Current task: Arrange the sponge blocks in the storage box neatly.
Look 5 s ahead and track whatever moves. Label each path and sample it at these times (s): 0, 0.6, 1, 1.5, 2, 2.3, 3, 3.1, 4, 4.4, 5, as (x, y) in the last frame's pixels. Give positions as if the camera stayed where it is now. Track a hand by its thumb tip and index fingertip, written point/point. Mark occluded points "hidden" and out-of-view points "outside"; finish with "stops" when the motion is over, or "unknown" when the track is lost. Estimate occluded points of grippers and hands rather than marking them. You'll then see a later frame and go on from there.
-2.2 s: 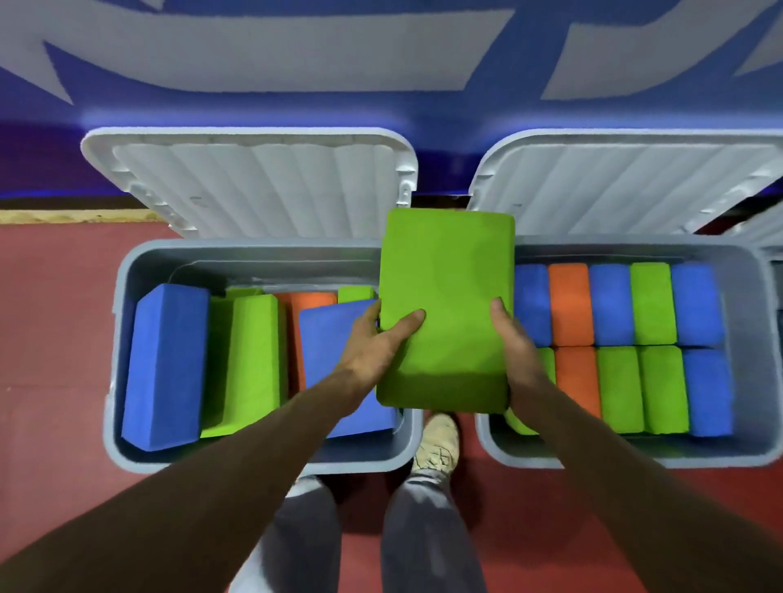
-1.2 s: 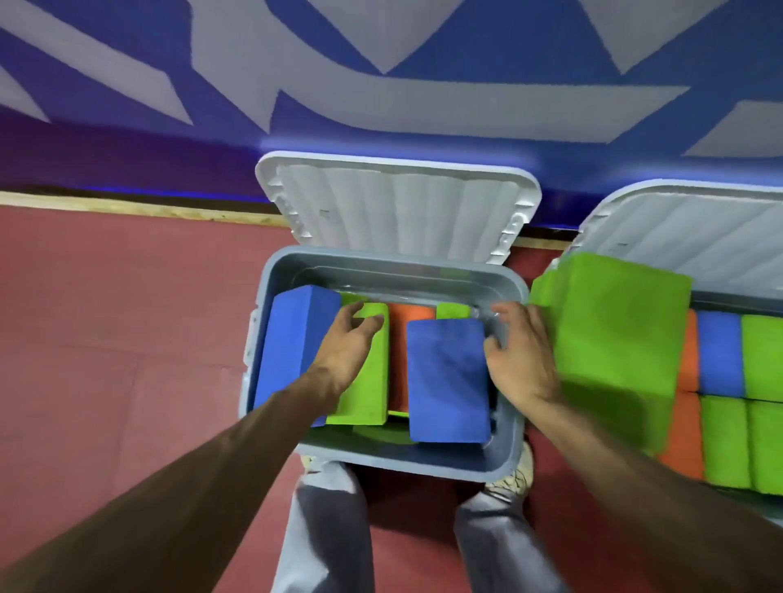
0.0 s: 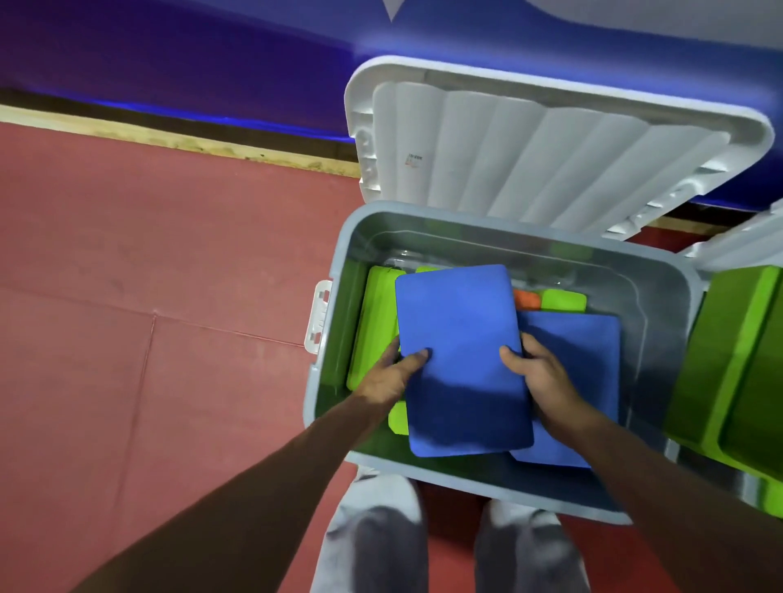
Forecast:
blue sponge block: (462, 359) (458, 359) (420, 282) (393, 224) (372, 216) (352, 209) stops
blue sponge block: (577, 379) (577, 379) (577, 379) (577, 379) (577, 379) (567, 391) (542, 368) (544, 364) (534, 354) (460, 341) (458, 362)
green sponge block: (563, 301) (563, 301) (563, 301) (563, 301) (563, 301) (563, 301) (563, 301) (563, 301) (563, 301) (563, 301) (554, 351)
left hand: (433, 354)/(413, 335) (424, 338)/(403, 323) (384, 267)/(368, 228) (340, 198)/(333, 171) (397, 217)/(401, 181) (531, 388)/(546, 376) (553, 364)/(512, 339) (554, 361)/(515, 340) (511, 349)/(510, 341) (450, 349)/(454, 311) (495, 391)/(494, 337)
right hand: (498, 349)/(489, 336) (492, 347)/(481, 342) (453, 297)/(446, 279) (404, 240)/(417, 221) (505, 287)/(521, 273) (594, 407)/(608, 387) (558, 398)/(611, 385) (559, 395)/(605, 382) (543, 390)/(573, 383) (497, 399)/(495, 376) (519, 394)/(569, 378)

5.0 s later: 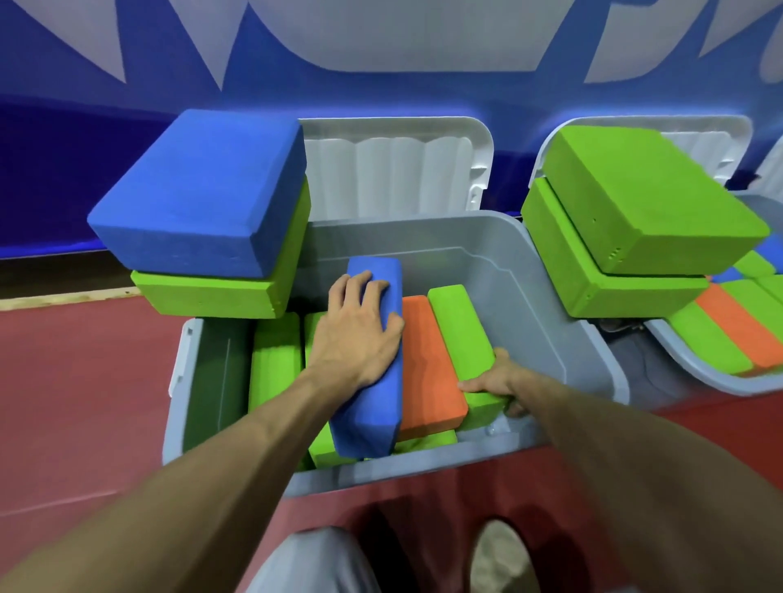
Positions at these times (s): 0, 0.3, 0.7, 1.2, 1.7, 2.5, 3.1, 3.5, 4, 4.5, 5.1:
blue sponge block: (371, 361) (371, 358) (370, 353) (369, 348) (373, 352) (468, 267) (570, 348) (536, 372) (514, 376) stops
orange sponge block: (426, 367) (426, 367) (426, 367) (426, 367) (426, 367) (426, 367) (426, 367) (426, 367) (426, 367) (426, 367) (399, 366)
green sponge block: (467, 348) (484, 352) (476, 323) (467, 307) (468, 308) (470, 281) stops
left hand: (399, 309)/(382, 282) (408, 324)/(383, 281) (405, 322)/(382, 280) (404, 323)/(382, 281) (407, 324)/(350, 279) (428, 237)/(407, 262) (434, 352)/(439, 363) (445, 359)/(447, 367) (395, 377)/(399, 384) (321, 396)/(329, 401) (329, 445)/(338, 381)
right hand: (454, 390)/(492, 361) (475, 336)/(518, 300) (456, 319)/(462, 260) (444, 284)/(468, 255) (449, 252)/(472, 249) (516, 231)/(535, 260) (536, 276)/(556, 221) (502, 327)/(528, 278) (491, 372)/(515, 335) (439, 347)/(442, 321) (407, 390)/(434, 371)

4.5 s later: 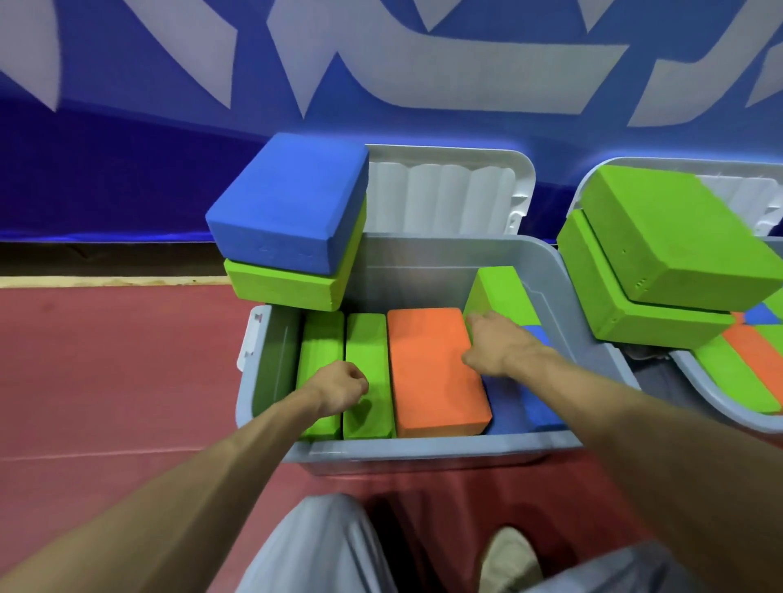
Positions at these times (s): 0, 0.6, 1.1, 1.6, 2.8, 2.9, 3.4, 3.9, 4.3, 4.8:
orange sponge block: (436, 370) (431, 368) (434, 357) (481, 325) (456, 318) (455, 318) (462, 307) (465, 309) (471, 311) (478, 247)
green sponge block: (368, 373) (365, 372) (366, 372) (368, 373) (378, 356) (383, 356) (394, 347) (378, 343) (372, 328) (374, 340)
left hand: (362, 383)/(367, 390) (362, 431)/(374, 376) (361, 437)/(376, 374) (379, 407)/(350, 374) (405, 328)/(355, 312) (410, 341)/(352, 311) (411, 342)/(374, 342) (386, 314)/(350, 325) (401, 335)/(411, 311) (421, 293)/(405, 296)
right hand: (470, 352)/(474, 331) (436, 391)/(462, 377) (440, 385)/(480, 358) (455, 283)/(477, 266) (437, 305)/(470, 247) (434, 318)/(468, 247) (448, 293)/(489, 248) (451, 290)/(490, 254) (459, 283)/(496, 258) (526, 195)/(535, 216)

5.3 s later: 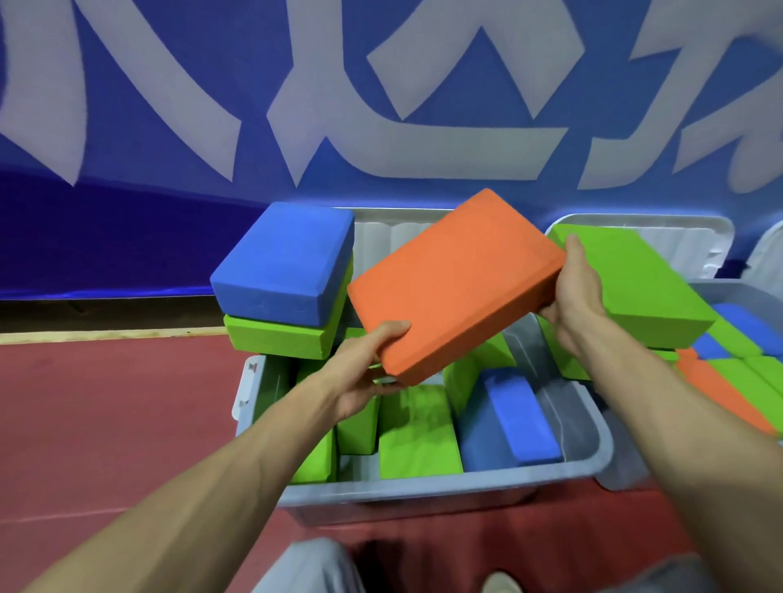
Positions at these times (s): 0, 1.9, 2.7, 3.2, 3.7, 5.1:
orange sponge block: (456, 286) (264, 226) stops
green sponge block: (417, 432) (423, 429) (431, 432) (438, 406) (458, 388) (457, 344)
left hand: (413, 330)/(409, 339) (410, 454)/(398, 463) (418, 467)/(393, 476) (444, 391)/(403, 391) (474, 383)/(433, 367) (456, 316)/(439, 330)
right hand: (567, 234)/(537, 257) (448, 358)/(437, 350) (444, 356)/(436, 359) (481, 373)/(474, 372) (495, 376)/(488, 354) (458, 334)/(466, 316)

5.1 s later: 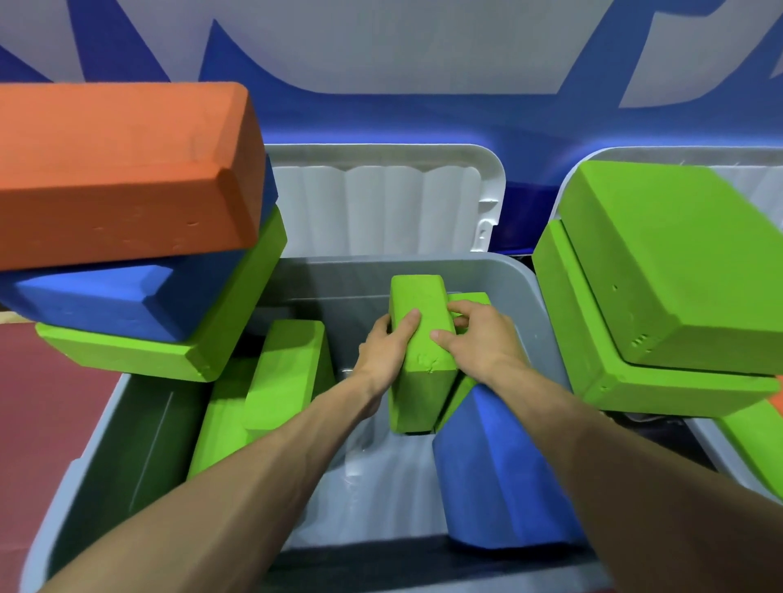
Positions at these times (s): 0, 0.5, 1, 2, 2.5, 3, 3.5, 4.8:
orange sponge block: (122, 174) (122, 174) (122, 174) (122, 174) (122, 174) (122, 174) (122, 174) (345, 333)
green sponge block: (288, 377) (288, 377) (288, 377) (310, 392) (368, 366) (369, 374) (372, 387) (372, 387)
green sponge block: (421, 351) (404, 361) (426, 356) (368, 432) stops
left hand: (425, 306)/(409, 319) (392, 327)/(399, 334) (432, 323)/(401, 327) (334, 403)/(265, 372) (394, 366)/(335, 355) (353, 357)/(333, 345) (105, 231)/(141, 212) (250, 392)/(289, 403)
right hand: (429, 330)/(444, 301) (412, 350)/(421, 317) (460, 348)/(454, 321) (397, 396)/(395, 378) (417, 388)/(408, 382) (421, 380)/(412, 375) (279, 257)/(286, 257) (391, 238)/(383, 271)

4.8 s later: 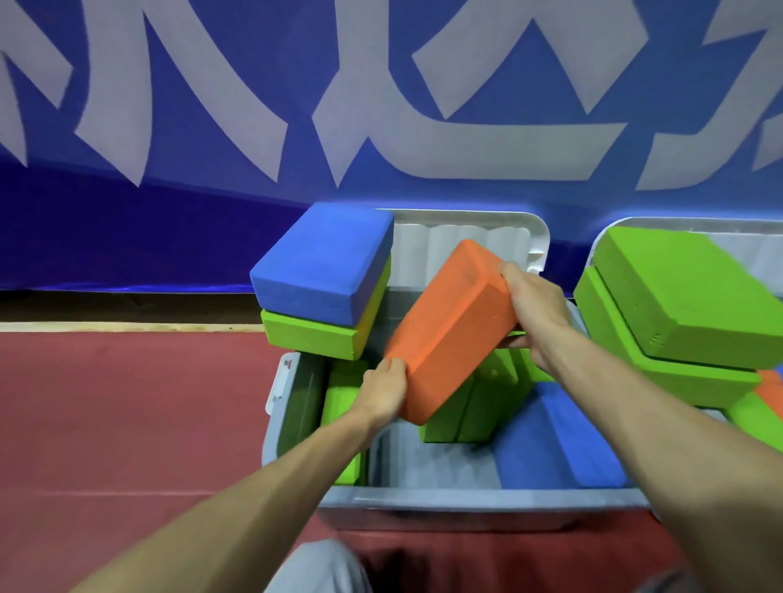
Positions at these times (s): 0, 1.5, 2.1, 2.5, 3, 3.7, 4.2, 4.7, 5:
blue sponge block: (325, 262) (325, 262) (325, 262) (329, 257) (342, 210) (531, 353) (530, 410) (513, 441) (511, 440)
orange sponge block: (450, 330) (409, 368) (405, 379) stops
left hand: (393, 362)/(410, 376) (404, 354)/(402, 361) (336, 307)/(350, 310) (308, 266)/(260, 237) (344, 222)/(302, 226) (504, 311)/(493, 307) (523, 387)/(496, 359) (482, 449)/(494, 427) (403, 355)/(428, 348)
right hand: (499, 264)/(489, 285) (438, 349)/(431, 340) (396, 298)/(392, 315) (346, 307)/(361, 290) (360, 260)/(392, 202) (527, 251)/(539, 271) (523, 332)/(528, 346) (531, 405)/(516, 401) (471, 360)/(460, 351)

